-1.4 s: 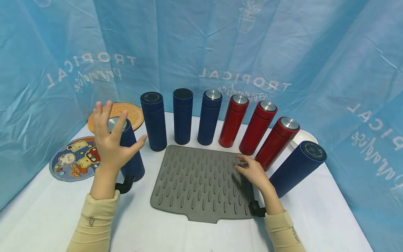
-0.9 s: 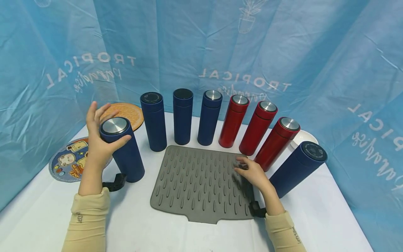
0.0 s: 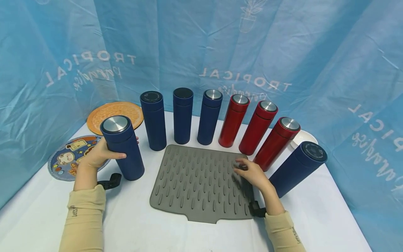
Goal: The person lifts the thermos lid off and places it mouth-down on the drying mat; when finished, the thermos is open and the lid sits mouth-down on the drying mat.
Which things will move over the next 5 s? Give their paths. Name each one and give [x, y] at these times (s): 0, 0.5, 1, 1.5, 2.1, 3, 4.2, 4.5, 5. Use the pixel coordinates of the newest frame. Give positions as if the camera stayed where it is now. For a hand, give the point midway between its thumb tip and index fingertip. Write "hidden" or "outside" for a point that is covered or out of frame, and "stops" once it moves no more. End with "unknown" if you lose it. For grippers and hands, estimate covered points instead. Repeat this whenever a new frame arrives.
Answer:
navy blue thermos body: [127, 153] [146, 145] [170, 142] [167, 148] [171, 151] [171, 155] [171, 158] [170, 158] [169, 153]
blue lid with silver top: [117, 127] [153, 127] [190, 135] [207, 149] [213, 154] [213, 155] [211, 159] stops
left hand: [128, 142] [151, 135] [179, 140] [191, 148] [196, 154] [195, 155] stops
right hand: [230, 165] [229, 162] [224, 145] [213, 141] [207, 145] [205, 149] [203, 157] [201, 160] [208, 143]

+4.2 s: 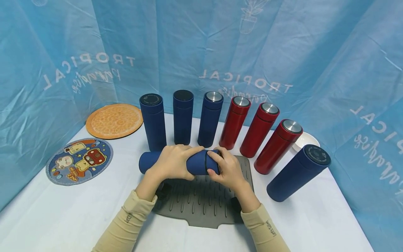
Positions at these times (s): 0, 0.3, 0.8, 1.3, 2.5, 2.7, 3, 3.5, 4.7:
right hand: [204, 161] [202, 163] [209, 146] [207, 154] [210, 153] [209, 155] [208, 156] [207, 157] [211, 148]

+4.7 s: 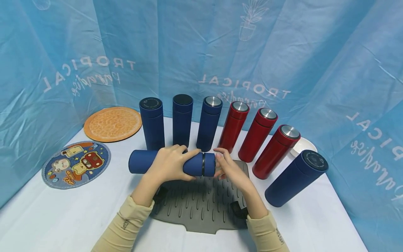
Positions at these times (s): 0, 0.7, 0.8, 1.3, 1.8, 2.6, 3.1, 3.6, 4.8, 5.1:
navy blue thermos body: [166, 163] [166, 163] [166, 163] [167, 164] [167, 164] [167, 164] [168, 164] [167, 164] [139, 151] [136, 153]
blue lid with silver top: [210, 165] [211, 165] [211, 165] [212, 167] [212, 167] [213, 168] [213, 167] [213, 167] [220, 160] [220, 160]
left hand: [194, 164] [194, 166] [194, 166] [196, 166] [195, 167] [195, 167] [195, 167] [195, 167] [141, 134] [134, 135]
right hand: [210, 152] [205, 161] [206, 162] [208, 157] [207, 162] [209, 159] [208, 157] [209, 158] [217, 155] [217, 155]

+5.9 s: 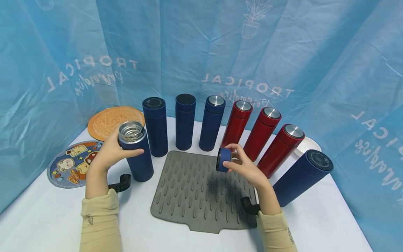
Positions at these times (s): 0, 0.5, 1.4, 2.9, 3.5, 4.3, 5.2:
blue lid with silver top: [224, 160] [205, 152] [180, 153] [177, 159] stops
left hand: [134, 136] [133, 136] [133, 136] [129, 130] [121, 125] [172, 131] [172, 125]
right hand: [220, 154] [200, 146] [173, 151] [183, 150] [213, 150] [230, 154] [232, 154]

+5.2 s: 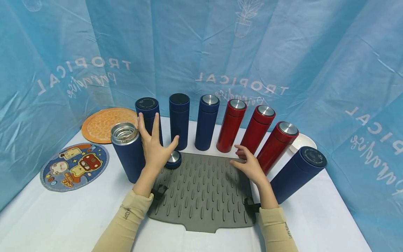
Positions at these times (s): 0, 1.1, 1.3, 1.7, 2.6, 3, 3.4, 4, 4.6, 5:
navy blue thermos body: [150, 127] [150, 127] [151, 127] [151, 127] [166, 129] [173, 138] [183, 143] [182, 152] [182, 155] [181, 159]
blue lid with black top: [147, 106] [147, 106] [147, 105] [147, 106] [162, 101] [172, 110] [196, 130] [218, 150] [221, 161] [222, 162]
left hand: [165, 125] [147, 118] [146, 117] [146, 117] [160, 113] [168, 123] [183, 137] [199, 152] [204, 160] [202, 161]
right hand: [228, 154] [228, 155] [228, 155] [228, 155] [227, 154] [227, 153] [226, 148] [226, 145] [216, 152] [218, 153]

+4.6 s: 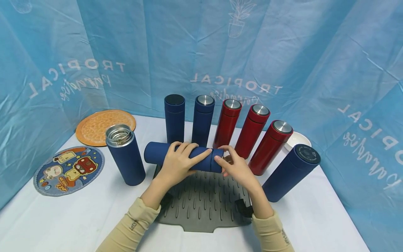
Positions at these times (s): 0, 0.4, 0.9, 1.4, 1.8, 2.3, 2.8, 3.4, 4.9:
right hand: [212, 152] [214, 153] [212, 158] [211, 164] [210, 165] [214, 154] [213, 158] [215, 155] [215, 154]

